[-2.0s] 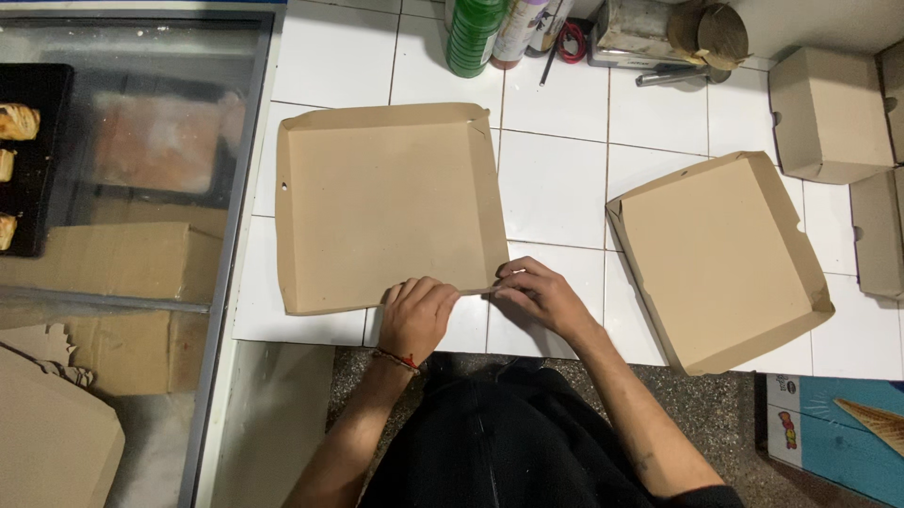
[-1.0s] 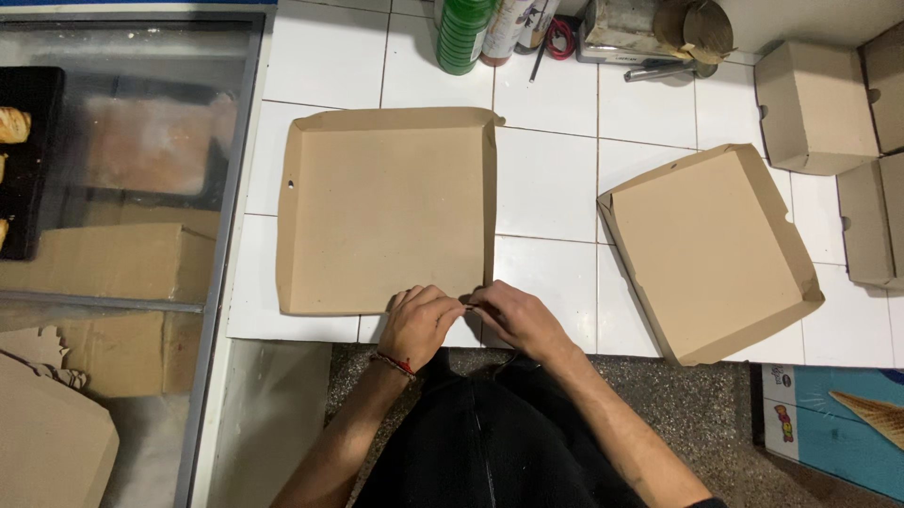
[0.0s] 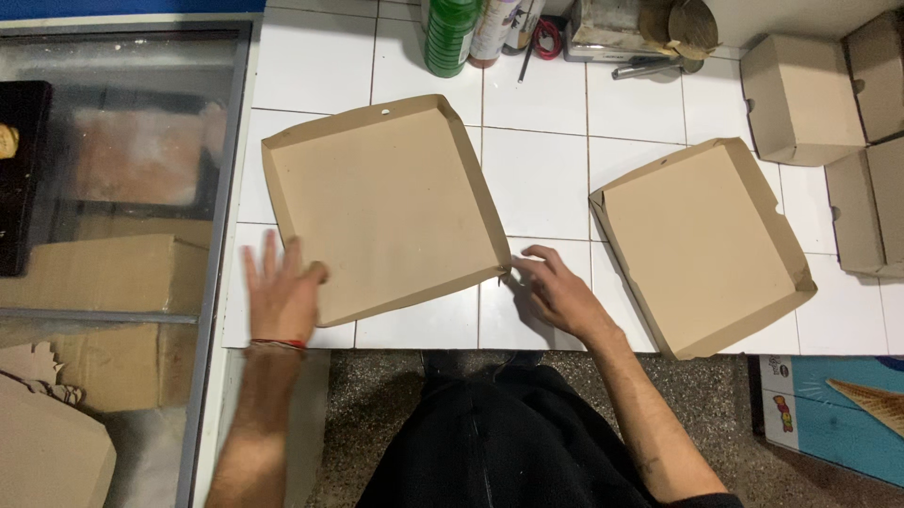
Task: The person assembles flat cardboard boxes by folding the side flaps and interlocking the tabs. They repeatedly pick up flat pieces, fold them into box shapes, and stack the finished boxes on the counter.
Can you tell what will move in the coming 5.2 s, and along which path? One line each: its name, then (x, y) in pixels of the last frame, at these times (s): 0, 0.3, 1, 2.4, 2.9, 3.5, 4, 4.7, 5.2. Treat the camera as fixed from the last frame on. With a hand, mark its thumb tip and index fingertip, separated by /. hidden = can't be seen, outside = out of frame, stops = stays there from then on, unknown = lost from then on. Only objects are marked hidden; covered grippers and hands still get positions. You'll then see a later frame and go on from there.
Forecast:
folded cardboard box lid: (384, 209) (374, 207) (375, 213) (510, 200) (717, 265) (759, 239) (745, 237) (754, 237) (756, 234)
left hand: (312, 294)/(326, 283) (457, 307)/(460, 286) (459, 289)/(459, 289) (429, 319)/(420, 273) (598, 229)/(595, 181) (636, 207)/(642, 172) (647, 211)/(644, 178) (658, 224)/(646, 195) (655, 215)/(648, 205)
right hand: (535, 295)/(519, 265) (498, 273)/(489, 265) (478, 294)/(474, 289) (584, 280)/(546, 265) (767, 330)/(733, 326) (813, 306)/(787, 323) (800, 299)/(758, 323) (717, 354)/(746, 336) (731, 355)/(737, 347)

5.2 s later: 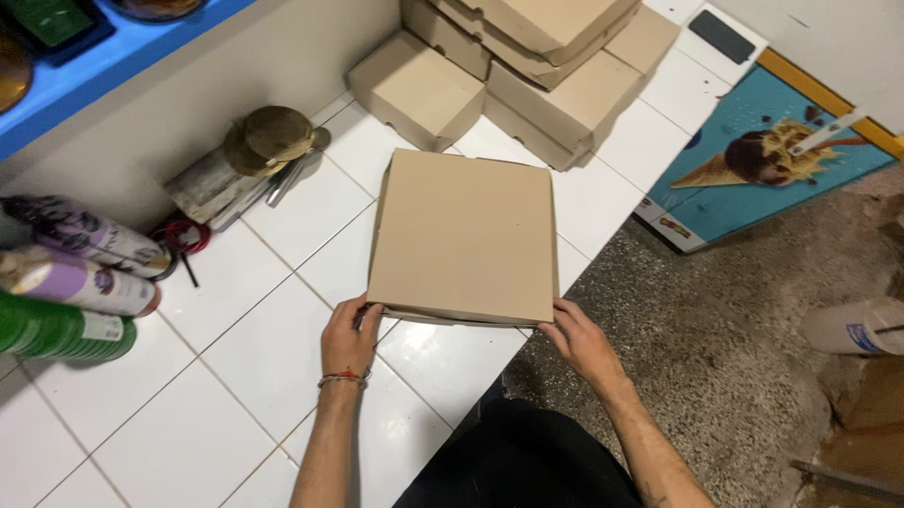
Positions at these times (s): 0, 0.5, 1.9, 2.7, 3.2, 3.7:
folded cardboard box lid: (465, 237) (464, 235) (462, 232) (467, 315) stops
folded cardboard box base with notches: (463, 244) (463, 244) (462, 239) (467, 318) stops
left hand: (379, 306)/(371, 298) (380, 310)/(370, 296) (376, 311)/(382, 290) (377, 287)/(368, 297) (360, 257)/(367, 229) (372, 247)/(380, 234)
right hand: (542, 328)/(542, 314) (545, 324)/(557, 315) (545, 314)/(550, 293) (551, 307)/(554, 322) (549, 307)/(550, 288) (548, 303)/(551, 283)

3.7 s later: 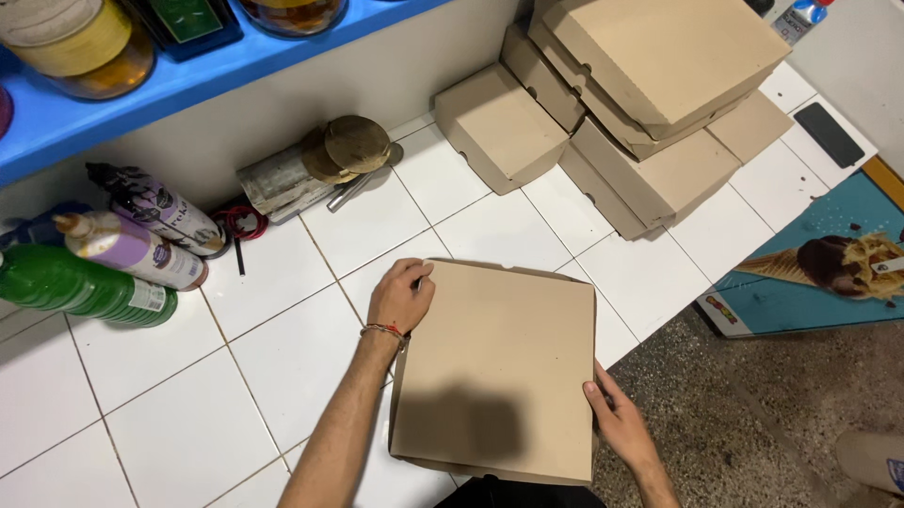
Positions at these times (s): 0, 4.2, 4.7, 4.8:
right hand: (590, 385)/(595, 360) outside outside outside

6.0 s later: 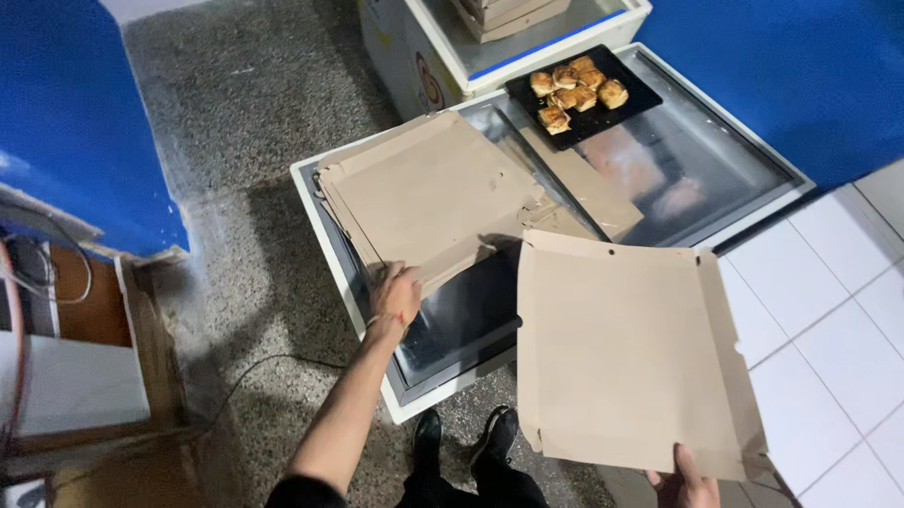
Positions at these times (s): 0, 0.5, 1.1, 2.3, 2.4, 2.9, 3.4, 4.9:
flat cardboard box blank with notches: (631, 353) (632, 316) (567, 246) (572, 226) (629, 238) (903, 433) outside outside
flat cardboard box blank with stain: (427, 200) (435, 194) (426, 194) (495, 265) (534, 263) (763, 370) (772, 370) (772, 370)
left hand: (419, 286)/(419, 274) (423, 278)/(418, 272) (417, 282)/(422, 272) (441, 334)/(437, 355) (479, 337)/(468, 360) (671, 481)/(646, 491) outside outside
right hand: (658, 456)/(679, 447) (693, 398)/(696, 383) (632, 307)/(624, 321) (586, 307)/(585, 319) (626, 328)/(617, 331) (827, 484)/(790, 469) outside outside

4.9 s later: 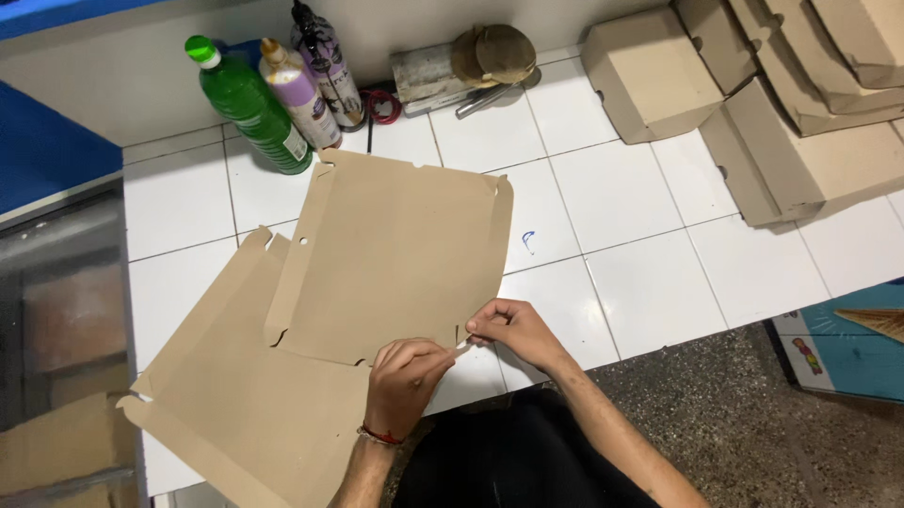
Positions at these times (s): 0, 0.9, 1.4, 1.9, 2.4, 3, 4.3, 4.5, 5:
flat cardboard box blank with notches: (395, 257) (371, 260) (368, 262) (383, 258) (394, 258) (430, 266) (460, 248) (461, 252) (512, 264)
left hand: (449, 357)/(453, 357) (423, 359)/(423, 374) (417, 361)/(418, 383) (441, 364)/(422, 376) (452, 379)/(425, 367) (440, 395)/(434, 395) (510, 357)/(508, 359) (498, 360)/(496, 364) (481, 394)/(484, 390)
right hand: (469, 325)/(472, 329) (455, 329)/(451, 326) (444, 338)/(438, 338) (443, 347)/(442, 333) (444, 360)/(444, 349) (557, 318)/(536, 304) (558, 335)/(541, 324) (540, 341)/(530, 329) (515, 373)/(525, 364)

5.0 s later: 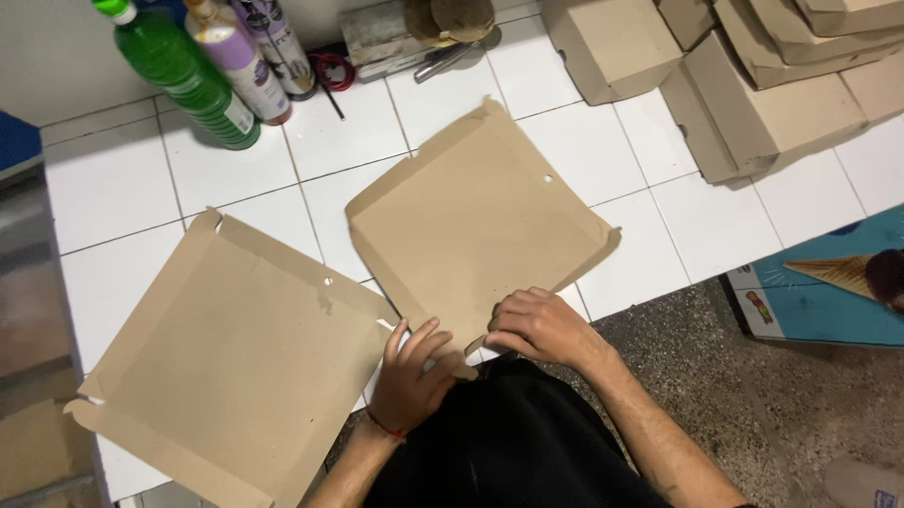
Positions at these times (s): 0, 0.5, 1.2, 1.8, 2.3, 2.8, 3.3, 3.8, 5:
flat cardboard box blank with notches: (477, 233) (470, 216) (474, 212) (471, 215) (471, 219) (471, 221) (469, 221) (501, 223) (472, 205)
left hand: (453, 367)/(455, 363) (433, 337)/(432, 338) (445, 336)/(436, 341) (446, 349)/(435, 348) (439, 352)/(427, 352) (452, 349)/(438, 348) (439, 358)/(428, 344) (421, 320)/(422, 299) (516, 307)/(520, 306)
right hand: (486, 343)/(496, 334) (460, 329)/(466, 329) (470, 326)/(470, 324) (462, 337)/(460, 335) (452, 341)/(458, 343) (448, 338)/(456, 343) (495, 338)/(493, 320) (474, 318)/(477, 313) (550, 302)/(545, 292)

